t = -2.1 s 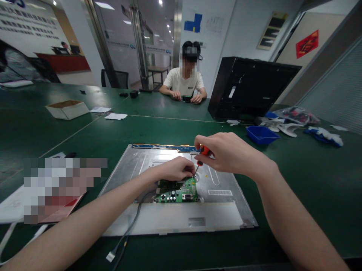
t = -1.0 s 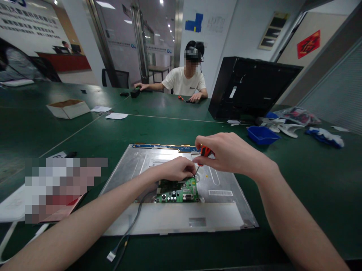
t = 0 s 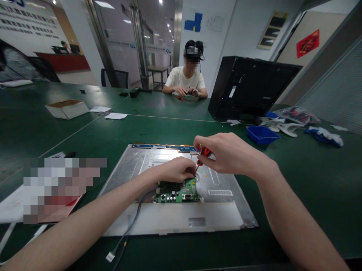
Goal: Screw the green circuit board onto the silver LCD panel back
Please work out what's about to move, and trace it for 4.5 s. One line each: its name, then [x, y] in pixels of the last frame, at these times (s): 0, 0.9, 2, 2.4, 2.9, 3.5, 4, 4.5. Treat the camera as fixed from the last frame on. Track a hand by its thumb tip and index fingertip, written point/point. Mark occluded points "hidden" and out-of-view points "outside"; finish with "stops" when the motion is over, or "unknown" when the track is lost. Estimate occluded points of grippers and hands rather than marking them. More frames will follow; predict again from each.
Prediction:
orange and black screwdriver: [202, 157] [201, 158] [201, 156] [201, 157] [201, 156] [203, 155] [209, 150] [215, 149]
left hand: [191, 177]/[194, 177] [192, 178]/[195, 177] [192, 177]/[194, 177] [192, 177]/[193, 177] [191, 177]/[193, 177] [190, 177]/[193, 177] [180, 152]/[179, 153] [162, 167]/[164, 167]
right hand: [201, 156]/[199, 152] [202, 159]/[199, 154] [201, 155]/[199, 151] [201, 156]/[197, 152] [201, 156]/[198, 151] [203, 154]/[201, 150] [209, 149]/[208, 145] [214, 147]/[213, 143]

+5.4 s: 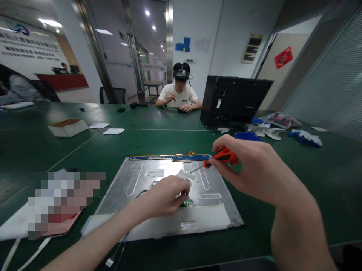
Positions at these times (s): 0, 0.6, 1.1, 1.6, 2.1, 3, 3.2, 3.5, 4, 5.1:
orange and black screwdriver: [216, 159] [235, 189] [225, 181] [223, 179] [220, 180] [225, 181] [230, 184] [215, 185] [203, 188] [201, 190]
left hand: [184, 197]/[186, 199] [183, 197]/[188, 203] [184, 198]/[189, 201] [187, 201]/[189, 204] [187, 203]/[191, 207] [186, 206]/[190, 205] [187, 205]/[189, 206] [187, 202]/[189, 206] stops
right hand: [215, 161]/[215, 156] [234, 189]/[240, 183] [224, 180]/[230, 175] [221, 179]/[227, 174] [219, 180]/[224, 174] [223, 182]/[231, 174] [224, 181]/[235, 178] [212, 180]/[217, 177] [197, 185]/[202, 182] [193, 189]/[198, 183]

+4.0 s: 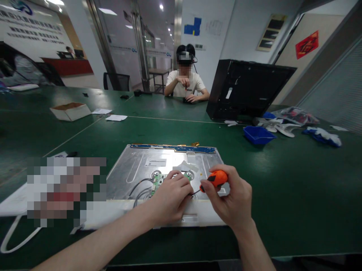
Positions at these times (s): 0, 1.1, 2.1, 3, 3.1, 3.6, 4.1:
orange and black screwdriver: [210, 183] [208, 184] [206, 185] [204, 182] stops
right hand: [204, 179]/[210, 176] [199, 183]/[205, 177] [197, 186]/[203, 176] [198, 185]/[200, 161] [198, 185]/[199, 161] [199, 188]/[198, 160] [197, 184]/[199, 165]

